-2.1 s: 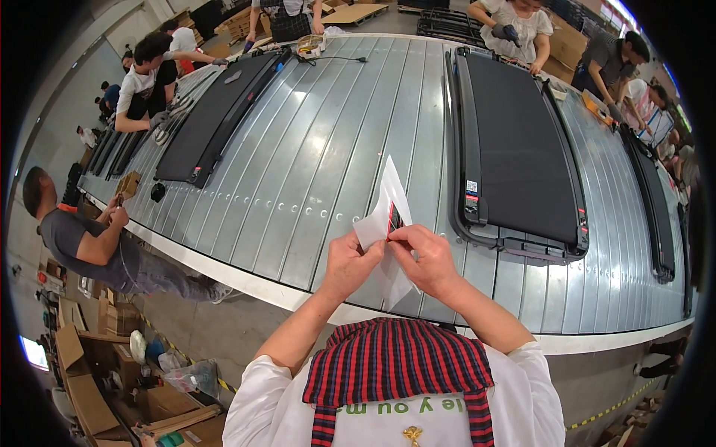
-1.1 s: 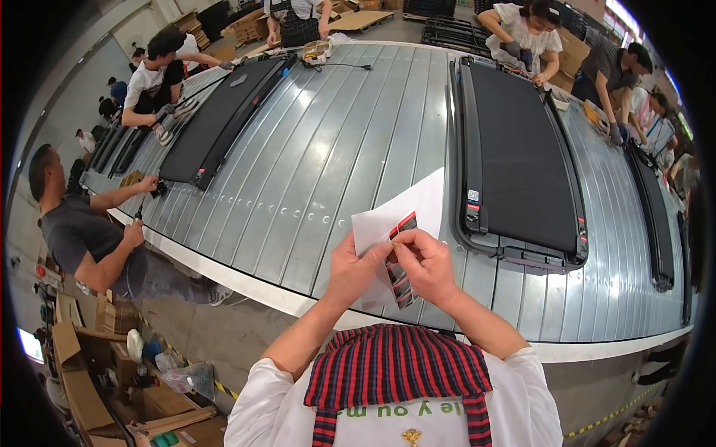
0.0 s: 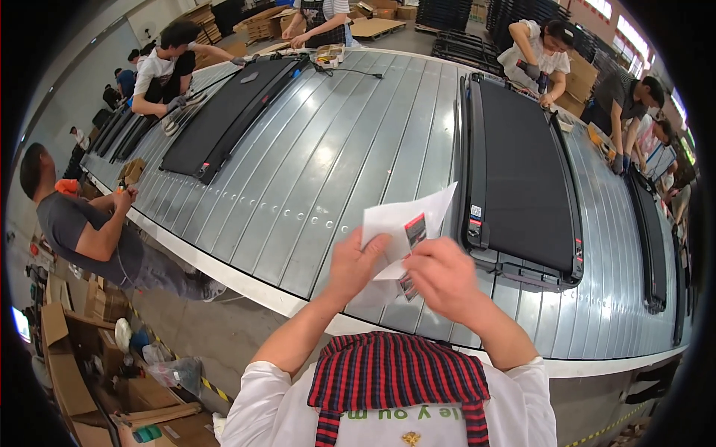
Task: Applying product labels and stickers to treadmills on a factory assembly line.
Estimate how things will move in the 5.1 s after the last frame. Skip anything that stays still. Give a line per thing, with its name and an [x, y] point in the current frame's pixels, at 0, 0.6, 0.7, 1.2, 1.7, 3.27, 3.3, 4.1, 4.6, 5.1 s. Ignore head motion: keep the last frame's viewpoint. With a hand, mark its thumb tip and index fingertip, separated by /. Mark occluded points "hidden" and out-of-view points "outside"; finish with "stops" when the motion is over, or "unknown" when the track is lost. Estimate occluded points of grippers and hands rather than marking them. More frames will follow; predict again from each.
white sticker backing sheets: [405, 235] [406, 259] [409, 260] [403, 271] [404, 291] [337, 258] [335, 260] [377, 257] [457, 339] [346, 345]
red and black warning sticker: [454, 198] [471, 176] [468, 174] [426, 190] [437, 243] [444, 254] [443, 256] [462, 292] [384, 321] [294, 318]
left hand: [384, 240]/[384, 230] [379, 241]/[391, 235] [384, 243]/[395, 237] [405, 265]/[407, 253] [388, 298]/[393, 289] [324, 266]/[325, 268] [322, 268]/[323, 269] [363, 283]/[375, 284] [422, 369]/[423, 362] [314, 375]/[322, 348]
right hand: [418, 270]/[413, 259] [432, 238]/[463, 192] [430, 233]/[461, 190] [433, 250]/[438, 196] [444, 291]/[441, 257] [434, 300]/[451, 267] [432, 301]/[449, 269] [449, 330]/[463, 304] [422, 341]/[425, 324] [336, 349]/[327, 333]

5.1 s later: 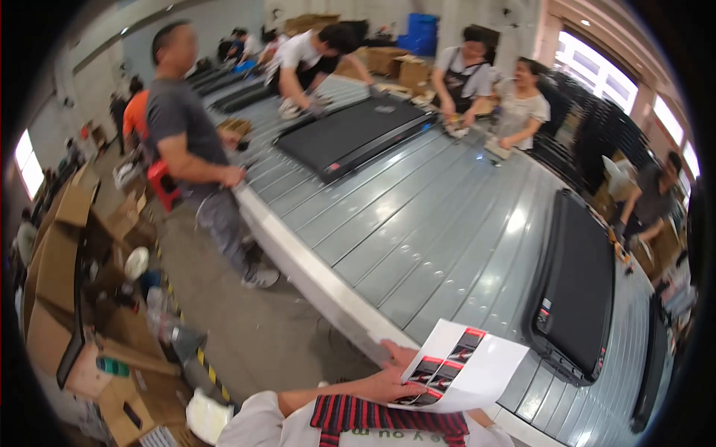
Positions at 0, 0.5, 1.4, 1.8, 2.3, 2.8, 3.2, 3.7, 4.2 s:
white sticker backing sheets: [461, 369] [404, 321] [411, 235] [380, 267] [424, 220] [452, 220] [442, 205] [438, 217] [444, 215]
red and black warning sticker: [383, 339] [303, 295] [386, 175] [430, 228] [302, 146] [262, 172] [263, 178] [267, 175] [272, 187]
left hand: [423, 389]/[430, 369] [368, 345]/[385, 340] [377, 248]/[400, 256] [340, 263]/[365, 278] [387, 226]/[411, 245] [399, 252]/[414, 262] [399, 236]/[412, 248] [393, 249]/[408, 260] [403, 243]/[414, 260]
right hand: [408, 380]/[407, 363] [315, 315]/[313, 298] [388, 179]/[388, 181] [424, 231]/[427, 232] [306, 157]/[312, 154] [268, 190]/[268, 177] [268, 199]/[269, 187] [270, 192]/[274, 180] [273, 202]/[281, 195]

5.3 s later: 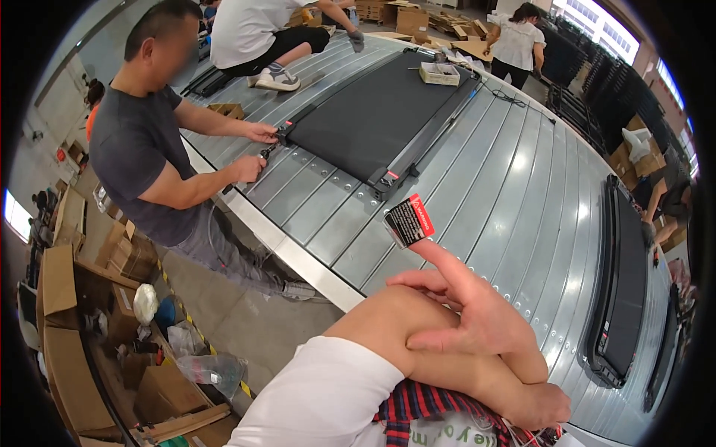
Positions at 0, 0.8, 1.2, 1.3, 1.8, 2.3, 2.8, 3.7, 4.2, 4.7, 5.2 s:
white sticker backing sheets: [537, 437] [582, 410] [517, 225] [470, 172] [456, 173] [465, 203] [434, 133] [556, 310] [535, 313] [537, 323] [544, 369]
red and black warning sticker: [409, 220] [452, 216] [453, 337] [475, 305] [484, 314] [473, 308] [507, 271] [345, 278] [353, 273] [347, 274] [400, 275]
blue and white QR code sticker: hidden hidden hidden hidden hidden hidden [499, 188] [568, 401] [580, 350] [570, 373] [557, 420]
left hand: [550, 429]/[549, 421] [558, 410]/[553, 403] [507, 214]/[507, 208] [481, 204]/[481, 197] [459, 187]/[458, 183] [470, 221]/[469, 215] [410, 155]/[422, 146] [525, 328]/[535, 322] [515, 317]/[525, 320] [516, 325]/[524, 328] [529, 364]/[534, 368]
right hand: [411, 349]/[412, 243] [440, 280]/[455, 232] [462, 356]/[459, 336] [479, 344]/[483, 318] [457, 339]/[459, 304] [445, 335]/[445, 302] [490, 295]/[503, 280] [361, 316]/[351, 283] [362, 320]/[355, 287] [355, 312]/[346, 274] [407, 316]/[412, 275]

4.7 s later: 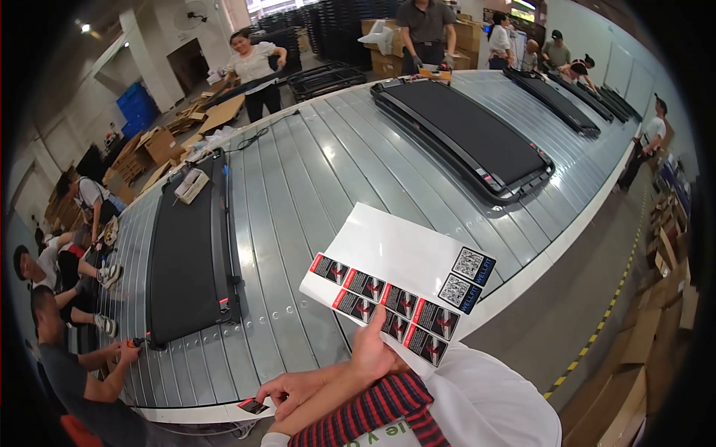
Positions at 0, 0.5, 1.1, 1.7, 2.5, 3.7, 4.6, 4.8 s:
white sticker backing sheets: [397, 282] [453, 288] [499, 272] [464, 288] [423, 306] [385, 279] [266, 335] [268, 327]
red and black warning sticker: [253, 406] [273, 375] [314, 346] [286, 367] [261, 385] [275, 369] [295, 281] [288, 273]
blue and white QR code sticker: [474, 266] [522, 289] [558, 287] [539, 292] [511, 312] hidden hidden hidden
left hand: [380, 306]/[395, 294] [433, 305]/[446, 297] [481, 289]/[490, 282] [448, 313]/[457, 303] [412, 329]/[427, 318] [379, 313]/[384, 299] [256, 329]/[258, 329] [259, 315]/[260, 314]
right hand: [281, 420]/[255, 404] [308, 390]/[284, 363] [362, 369]/[340, 335] [326, 407]/[297, 373] [294, 416]/[270, 389] [292, 383]/[283, 369] [298, 278]/[301, 282] [290, 271]/[295, 274]

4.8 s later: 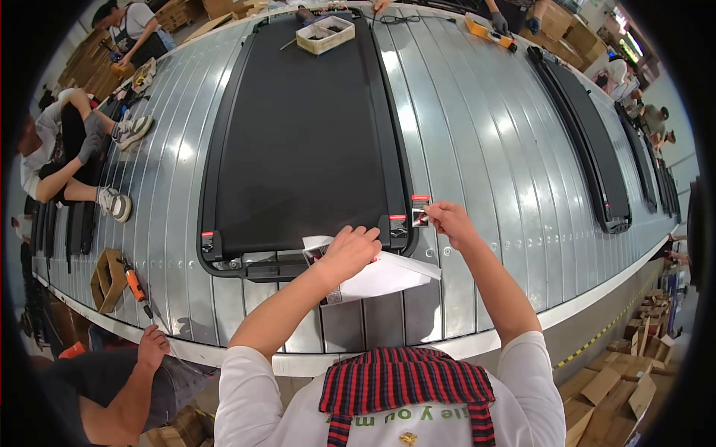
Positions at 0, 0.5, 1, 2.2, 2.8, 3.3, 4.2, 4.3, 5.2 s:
red and black warning sticker: [421, 210] [396, 196] stops
left hand: [366, 252]/[368, 251] [365, 238]/[370, 236] [363, 239]/[370, 235] [367, 237]/[374, 233] [368, 236]/[375, 233] [372, 236]/[380, 232] [371, 236]/[379, 233] [371, 237]/[378, 233] [354, 246]/[358, 242]
right hand: [426, 208]/[428, 215] [402, 198]/[403, 203] [396, 197]/[398, 202] [397, 197]/[399, 201] [396, 197]/[401, 202] [397, 198]/[399, 203] [396, 199]/[397, 202] [396, 200]/[397, 203] [384, 183]/[406, 169]

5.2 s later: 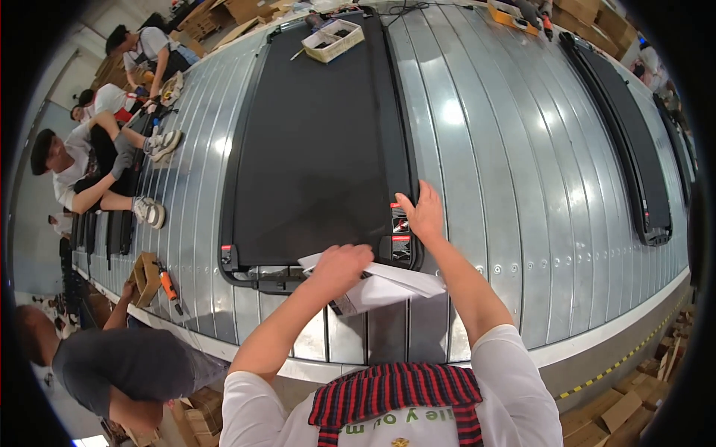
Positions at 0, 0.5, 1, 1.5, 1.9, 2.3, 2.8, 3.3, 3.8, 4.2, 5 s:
white sticker backing sheets: [375, 284] [317, 274] [252, 299] [215, 319] [252, 320] [271, 317] [272, 336] [252, 290] [298, 293] [339, 283] [328, 291]
blue and white QR code sticker: hidden [394, 325] [364, 349] [314, 337] hidden hidden hidden [317, 350] [295, 383] [297, 379] [300, 369]
left hand: [359, 266]/[364, 262] [303, 299]/[308, 283] [283, 355]/[274, 320] [263, 363]/[261, 335] [280, 365]/[285, 345] [289, 367]/[293, 343] [288, 385]/[291, 355] [285, 326]/[287, 312] [323, 355]/[323, 340] [337, 344]/[341, 334] [304, 325]/[305, 314]
right hand: [401, 197]/[426, 181] [386, 284]/[375, 281] [334, 337]/[330, 324] [310, 358]/[302, 356] [313, 359]/[311, 348] [323, 351]/[321, 343] [329, 355]/[326, 347] [331, 349]/[333, 344] [309, 376]/[299, 373] [326, 377]/[319, 375] [317, 372]/[315, 373]

